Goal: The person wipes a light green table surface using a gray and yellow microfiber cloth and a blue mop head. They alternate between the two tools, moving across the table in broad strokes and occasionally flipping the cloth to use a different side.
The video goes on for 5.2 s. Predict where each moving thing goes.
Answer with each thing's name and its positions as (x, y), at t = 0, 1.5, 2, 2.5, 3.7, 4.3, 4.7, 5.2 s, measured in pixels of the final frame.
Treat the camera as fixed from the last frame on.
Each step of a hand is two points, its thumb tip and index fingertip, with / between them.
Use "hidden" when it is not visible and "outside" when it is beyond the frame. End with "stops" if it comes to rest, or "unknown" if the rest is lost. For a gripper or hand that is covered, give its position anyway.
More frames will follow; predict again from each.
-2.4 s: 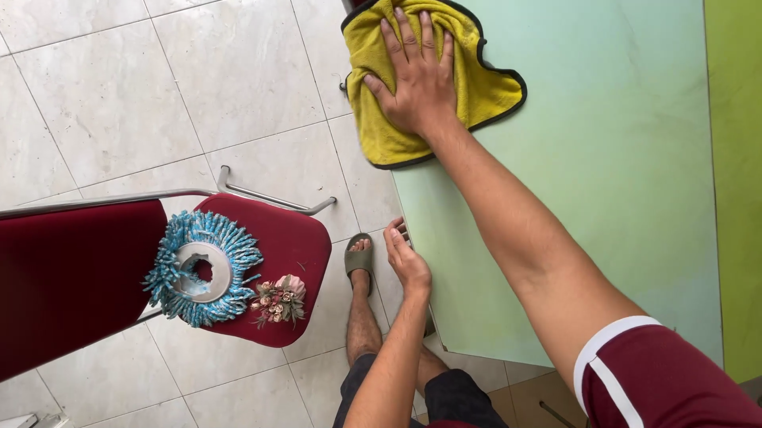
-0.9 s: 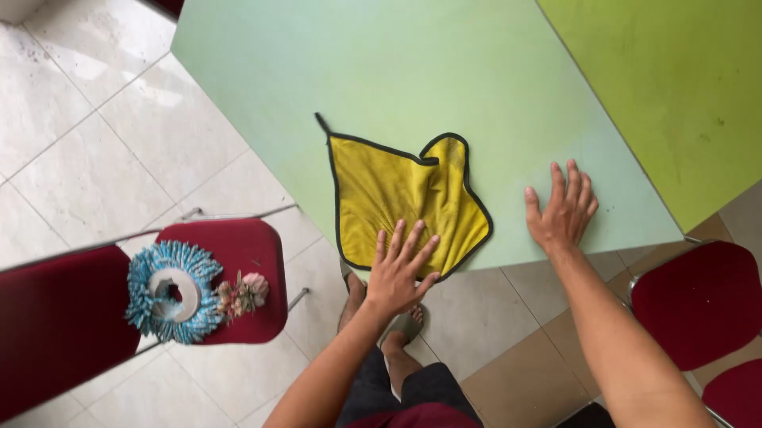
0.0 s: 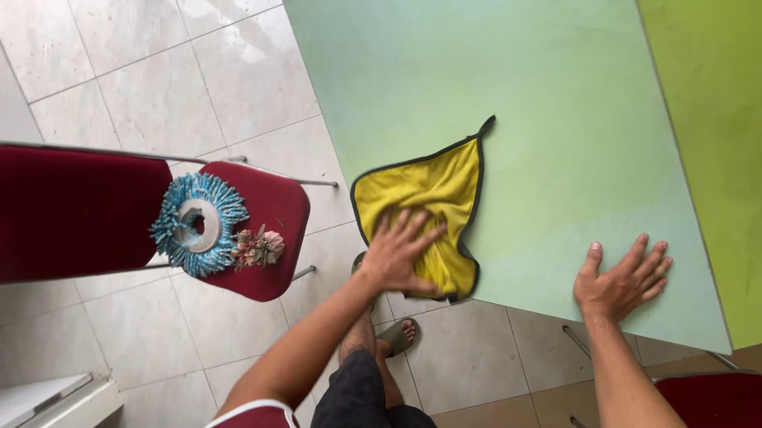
yellow and gray microfiber cloth: (423, 216) (402, 2) outside (447, 138) (577, 217) (592, 209) (619, 272) (692, 247)
left hand: (438, 282)/(436, 218) (429, 72)/(430, 37) outside (444, 207)/(466, 158) (617, 282)/(609, 225) (612, 258)/(619, 216) (589, 342)/(623, 305) (701, 293)/(709, 261)

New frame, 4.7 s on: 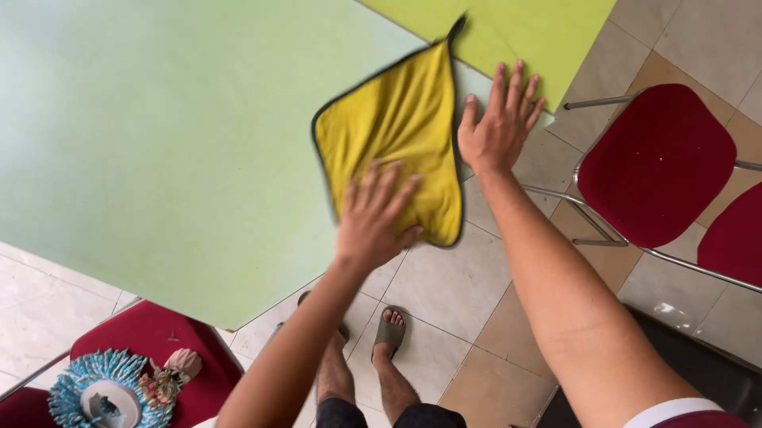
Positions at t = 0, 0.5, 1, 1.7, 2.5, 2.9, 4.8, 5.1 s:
yellow and gray microfiber cloth: (393, 143) (437, 60) (330, 84) (452, 73) (428, 131) (343, 178) (209, 225) (161, 175)
left hand: (429, 222)/(420, 168) (478, 94)/(464, 58) (391, 105)/(347, 74) (513, 139)/(517, 84) (460, 222)/(460, 184) (344, 198)/(334, 169) (246, 224)/(199, 197) (196, 173)/(144, 149)
right hand: (471, 95)/(504, 62) (494, 89)/(521, 68) (483, 99)/(504, 68) (493, 78)/(514, 64) (394, 118)/(432, 73) (340, 167)/(359, 118) unknown

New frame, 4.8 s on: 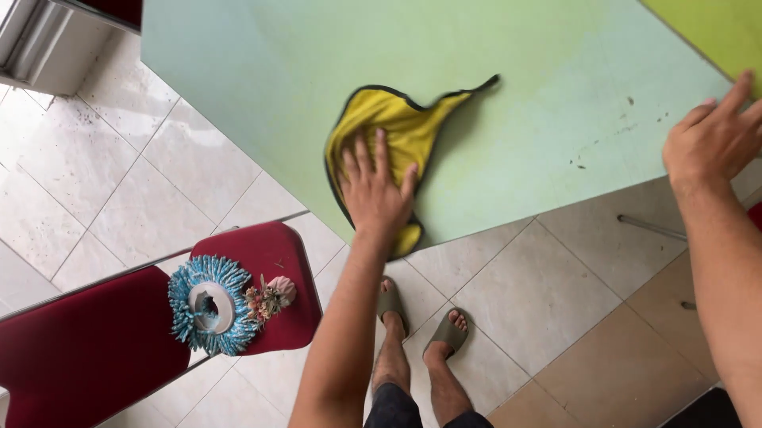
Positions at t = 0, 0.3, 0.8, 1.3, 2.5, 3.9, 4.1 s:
yellow and gray microfiber cloth: (383, 152) (357, 95) outside (169, 33) (279, 50) (404, 186) (370, 172)
left hand: (418, 159)/(382, 124) (389, 99)/(350, 68) outside (207, 49)/(154, 29) (335, 67)/(316, 22) (463, 191)/(443, 153) (405, 174)/(378, 143)

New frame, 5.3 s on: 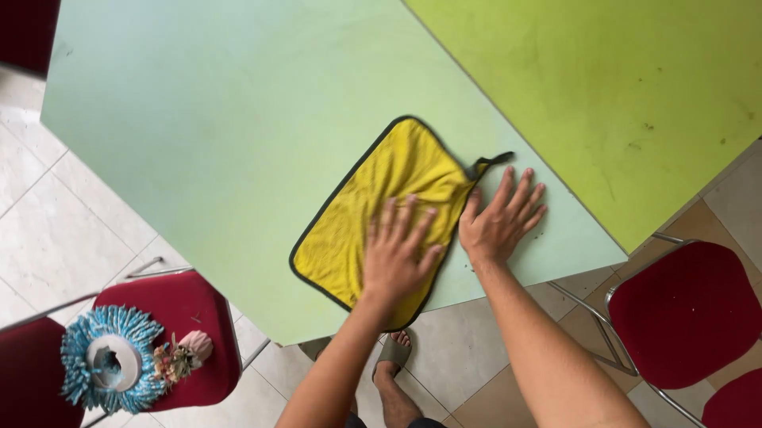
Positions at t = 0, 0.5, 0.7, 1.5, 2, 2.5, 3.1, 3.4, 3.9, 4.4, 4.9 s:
yellow and gray microfiber cloth: (383, 220) (431, 120) (371, 72) (305, 89) (327, 53) (381, 59) outside (279, 36) (308, 44) outside outside
left hand: (442, 239)/(431, 200) (482, 165)/(483, 117) (416, 92)/(404, 36) (335, 103)/(340, 66) (351, 102)/(366, 69) (421, 87)/(435, 52) outside (325, 36)/outside (337, 72)/(342, 21) outside (326, 8)/outside
right hand: (479, 191)/(512, 168) (479, 190)/(513, 168) (476, 188)/(511, 166) (458, 139)/(493, 134) (442, 113)/(482, 116) (438, 121)/(479, 119) (439, 115)/(481, 121) (438, 111)/(481, 118) (436, 112)/(480, 117) stops

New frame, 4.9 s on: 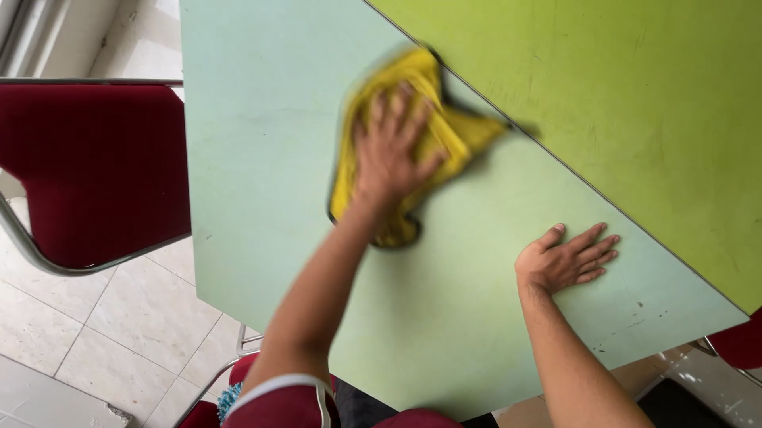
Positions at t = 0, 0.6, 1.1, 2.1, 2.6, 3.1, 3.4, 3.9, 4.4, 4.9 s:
yellow and gray microfiber cloth: (399, 143) (370, 186) (306, 109) (265, 114) (246, 29) (271, 190) (248, 82) (311, 213) (300, 184) (245, 157)
left hand: (444, 155)/(429, 101) (409, 202)/(382, 152) (357, 127)/(310, 86) (327, 125)/(284, 78) outside (334, 193)/(298, 154) (302, 55)/(252, 15) (368, 225)/(331, 188) (362, 174)/(315, 140) (303, 312)/(287, 324)
right hand: (559, 230)/(602, 227) (564, 228)/(609, 228) (567, 233)/(606, 231) (452, 128)/(485, 97) (447, 122)/(482, 97) (450, 119)/(486, 93) (450, 124)/(487, 101) (460, 117)/(495, 91) (464, 119)/(499, 96) (199, 203)/(193, 136)

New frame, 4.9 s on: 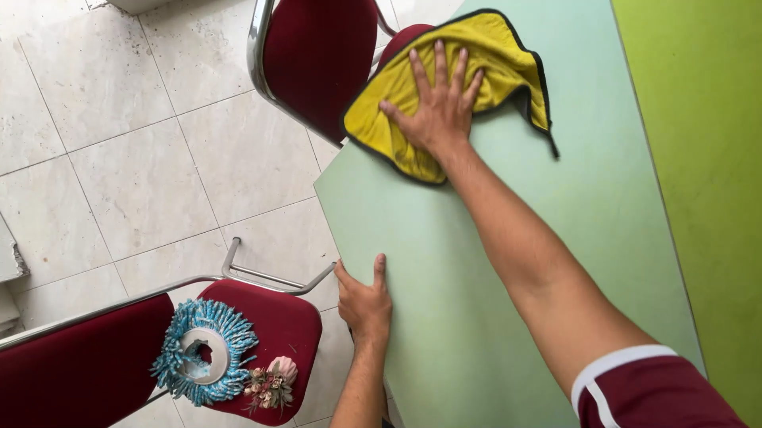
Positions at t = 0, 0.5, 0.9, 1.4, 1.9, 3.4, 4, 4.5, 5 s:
yellow and gray microfiber cloth: (446, 93) (462, 196) (557, 28) (504, 286) hidden (492, 97) (639, 391) (552, 114) hidden
left hand: (380, 255)/(339, 262) (375, 258)/(335, 263) (378, 256)/(338, 263) (375, 255)/(334, 261) (379, 259)/(338, 265) (358, 261)/(333, 264) (358, 259)/(335, 263) (353, 261)/(335, 262) (354, 264)/(330, 270)
right hand: (383, 100)/(415, 49) (428, 239)/(444, 210) (501, 27)/(545, 11) (460, 309)/(490, 272) unknown

